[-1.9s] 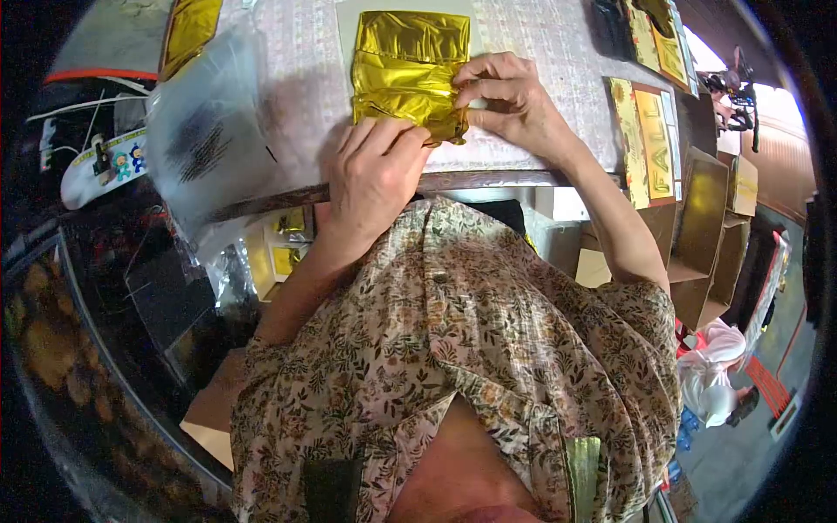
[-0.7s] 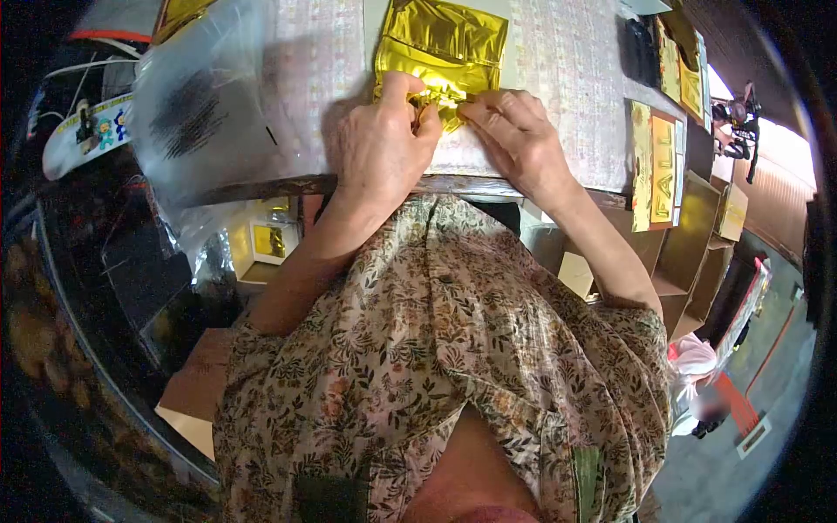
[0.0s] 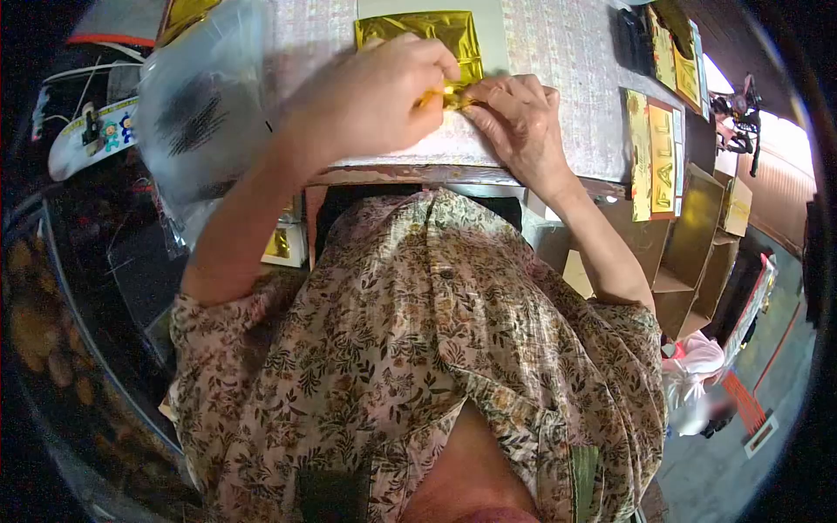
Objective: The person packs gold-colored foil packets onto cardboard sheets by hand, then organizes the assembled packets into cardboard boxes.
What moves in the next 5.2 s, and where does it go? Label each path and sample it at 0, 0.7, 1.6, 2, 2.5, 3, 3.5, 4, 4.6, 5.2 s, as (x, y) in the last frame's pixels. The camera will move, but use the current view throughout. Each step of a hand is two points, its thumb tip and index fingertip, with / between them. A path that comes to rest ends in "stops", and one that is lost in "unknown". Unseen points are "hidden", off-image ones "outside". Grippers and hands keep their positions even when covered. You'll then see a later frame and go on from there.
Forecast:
gold foil packet: (425, 50) (425, 60) (440, 52) (442, 47) (441, 42) (437, 57) (438, 86) (449, 64) (566, 14) (533, 28)
small white ribbon coil: hidden hidden hidden hidden hidden outside outside outside outside (418, 14)
left hand: (434, 96)/(430, 93) (393, 32)/(403, 3) (422, 94)/(453, 48) unknown
right hand: (470, 115)/(470, 95) (472, 96)/(476, 84) (478, 96)/(490, 80) (466, 107)/(458, 78) (455, 108)/(446, 74) (467, 92)/(468, 90) (493, 105)/(489, 99) (507, 101)/(508, 98) (603, 64)/(592, 53) (575, 68)/(567, 69)

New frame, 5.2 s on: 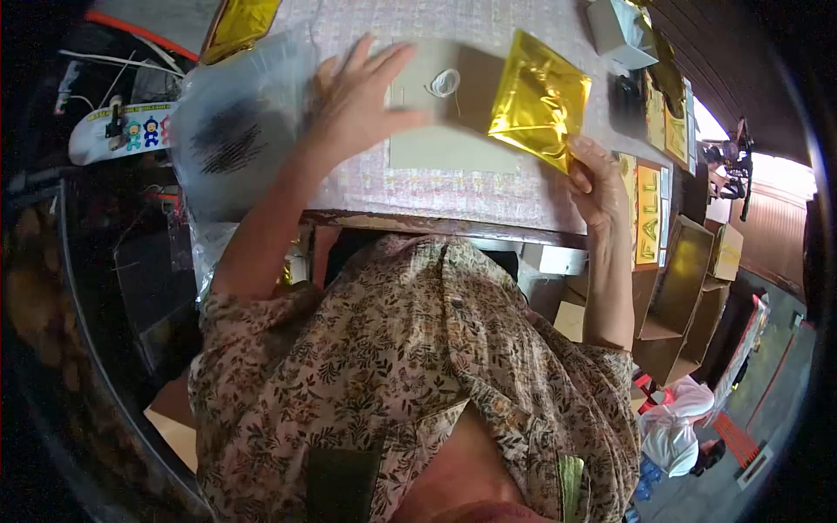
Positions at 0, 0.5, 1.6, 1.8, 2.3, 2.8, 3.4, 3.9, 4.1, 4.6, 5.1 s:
gold foil packet: (540, 101) (453, 98) (453, 103) (450, 102) (447, 105) (453, 102) (453, 104) stops
left hand: (421, 117)/(409, 52) (411, 125)/(417, 46) (442, 97)/(463, 47) (428, 135)/(435, 66) (400, 151)/(435, 66) (466, 139)/(492, 94) (471, 138)/(486, 86) (461, 138)/(483, 85) (458, 140)/(485, 87) (463, 136)/(489, 85) (460, 133)/(487, 74)
right hand: (572, 139)/(566, 139) (493, 111)/(494, 117) (493, 124)/(488, 83) (492, 127)/(486, 84) (488, 132)/(483, 87) (487, 131)/(488, 87) (490, 64)/(487, 46) (481, 62)/(478, 48) (481, 63)/(483, 49) (533, 88)/(528, 83) (497, 109)/(494, 115)

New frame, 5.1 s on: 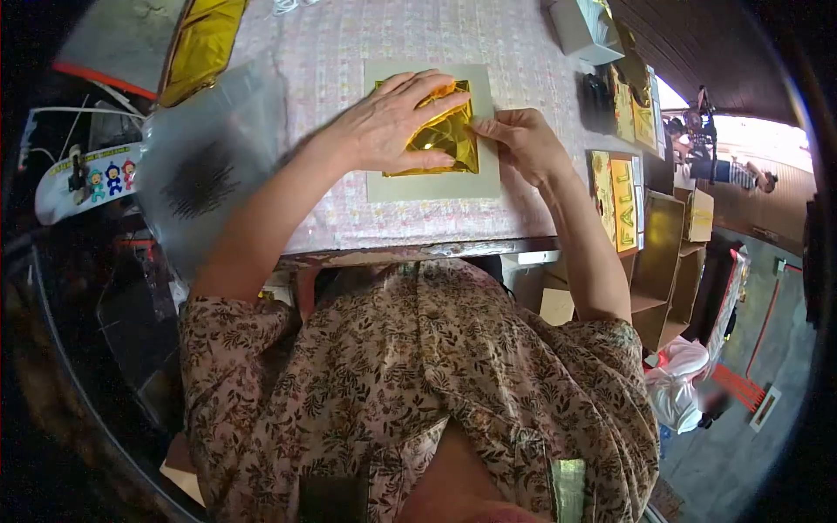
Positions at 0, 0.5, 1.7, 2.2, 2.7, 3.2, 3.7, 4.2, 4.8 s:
gold foil packet: (435, 131) (457, 117) (524, 194) (549, 196) (546, 191) (516, 214) (512, 186) (510, 132) (505, 139)
cardboard backing sheet: (432, 131) (453, 127) (514, 191) (531, 192) (531, 189) (508, 213) (506, 195) (502, 146) (497, 148)
left hand: (442, 157)/(465, 94) (393, 104)/(397, 99) (478, 69)/(473, 60) (599, 25)/(593, 22) (643, 54)/(620, 32) (548, 155)/(545, 142) (190, 203)/(189, 183) (227, 224)/(221, 209) (202, 197)/(203, 190)
right hand: (475, 126)/(471, 131) (507, 133)/(501, 135) (563, 206)/(554, 207) (583, 208)/(582, 225) (580, 210)/(572, 205) (556, 234)/(547, 221) (554, 218)/(548, 211) (552, 171)/(544, 165) (544, 175)/(536, 168)

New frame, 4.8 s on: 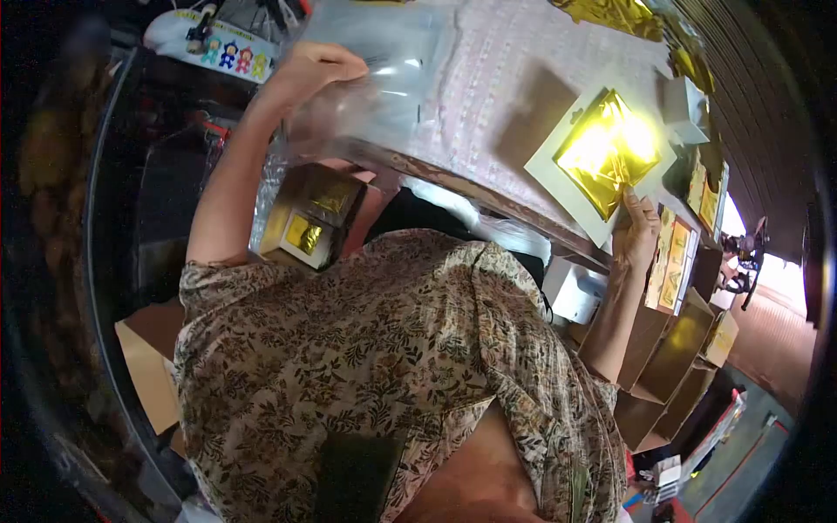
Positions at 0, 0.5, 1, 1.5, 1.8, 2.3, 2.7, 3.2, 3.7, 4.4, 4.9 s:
gold foil packet: (609, 152) (623, 181) (608, 179) (601, 182) (588, 180) (598, 163) (600, 161) (592, 156) (580, 132) (621, 126) (596, 139)
cardboard backing sheet: (602, 156) (618, 183) (603, 182) (598, 184) (586, 184) (593, 167) (597, 165) (589, 159) (575, 135) (611, 126) (589, 136)
clear plastic bag: (373, 81) (520, 75) (533, 82) (528, 78) (531, 77) (531, 90) (534, 97) (549, 108) (553, 108) (588, 102) (571, 114)
left hand: (358, 69)/(357, 67) (538, 75)/(533, 67) (534, 115)/(531, 96) (529, 103)/(531, 96) (533, 108)/(532, 102) (543, 127)/(536, 123) (553, 133)/(545, 128) (562, 132)/(551, 129) (554, 122)/(548, 118) (559, 81)/(586, 92) (562, 89)/(597, 95)
right hand: (630, 191)/(625, 183) (639, 214)/(640, 218) (628, 208)/(626, 203) (623, 207)/(619, 203) (615, 205)/(609, 198) (622, 189)/(618, 184) (626, 184)/(618, 179) (617, 179)/(609, 176) (599, 154)/(594, 155) (643, 168)/(636, 155) (619, 175)/(611, 166)

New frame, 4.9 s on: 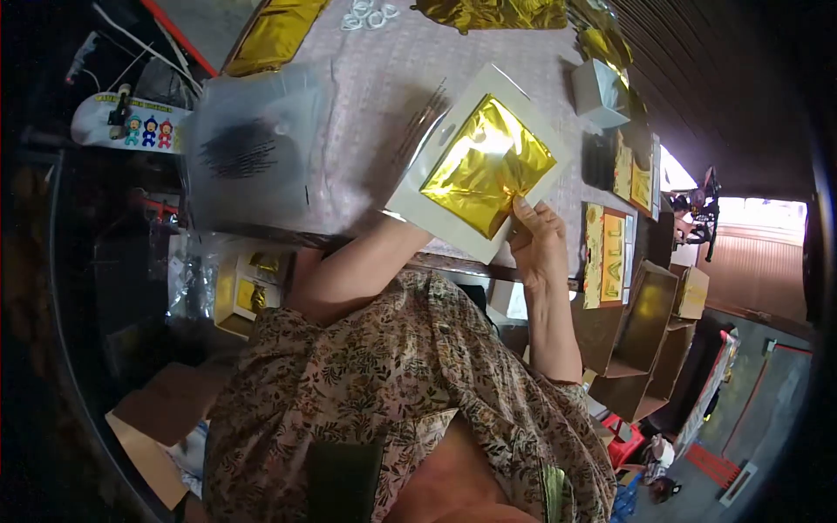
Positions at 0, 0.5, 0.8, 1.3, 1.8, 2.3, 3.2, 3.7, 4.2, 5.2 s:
gold foil packet: (488, 166) (459, 154) (460, 150) (455, 154) (477, 171) (471, 187) (454, 161) (431, 148) (435, 147) (437, 134)
cardboard backing sheet: (480, 165) (451, 154) (452, 154) (448, 157) (467, 175) (461, 189) (453, 168) (433, 157) (434, 153) (433, 139)
clear plastic bag: (458, 146) (446, 146) (449, 151) (447, 154) (469, 173) (464, 187) (457, 168) (436, 155) (437, 151) (436, 139)
left hand: (443, 123)/(483, 118) (466, 147)/(498, 140) (447, 128)/(478, 119) (462, 154)/(478, 140) (408, 136)/(427, 87) (404, 181)/(427, 108) (410, 170)/(408, 106) (427, 189)/(430, 115) (421, 194)/(432, 118) (450, 141)/(435, 91)
right hand: (519, 198)/(511, 189) (499, 186)/(491, 168) (501, 192)/(492, 166) (494, 196)/(490, 171) (516, 210)/(516, 184) (511, 217)/(508, 198) (510, 167)/(507, 158) (434, 160)/(460, 115) (457, 152)/(470, 117) (476, 135)/(513, 104)

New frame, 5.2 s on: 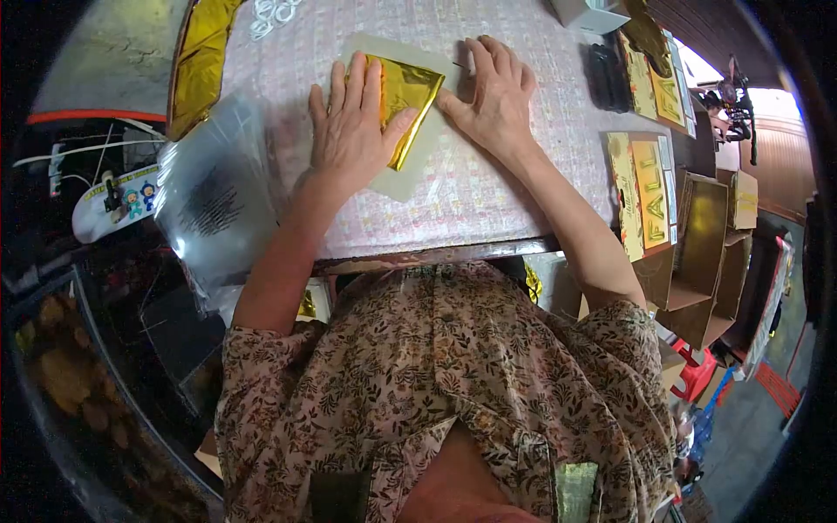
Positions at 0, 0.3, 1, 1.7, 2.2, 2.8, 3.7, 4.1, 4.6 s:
thin white straw: hidden hidden hidden hidden (474, 173) (468, 125) (468, 133) (462, 111) (455, 108)
left hand: (410, 112)/(370, 62) (411, 115)/(399, 68) (405, 122)/(377, 68) (420, 160)/(415, 92) (426, 150)/(426, 141) (412, 119)/(421, 93) (426, 153)/(430, 132) (413, 128)/(426, 96) (413, 131)/(425, 97)
right hand: (440, 93)/(471, 40) (449, 76)/(472, 37) outside outside (509, 195)/(505, 183) (485, 163)/(492, 151) (493, 168)/(493, 157) (480, 147)/(489, 133) (476, 147)/(480, 131)

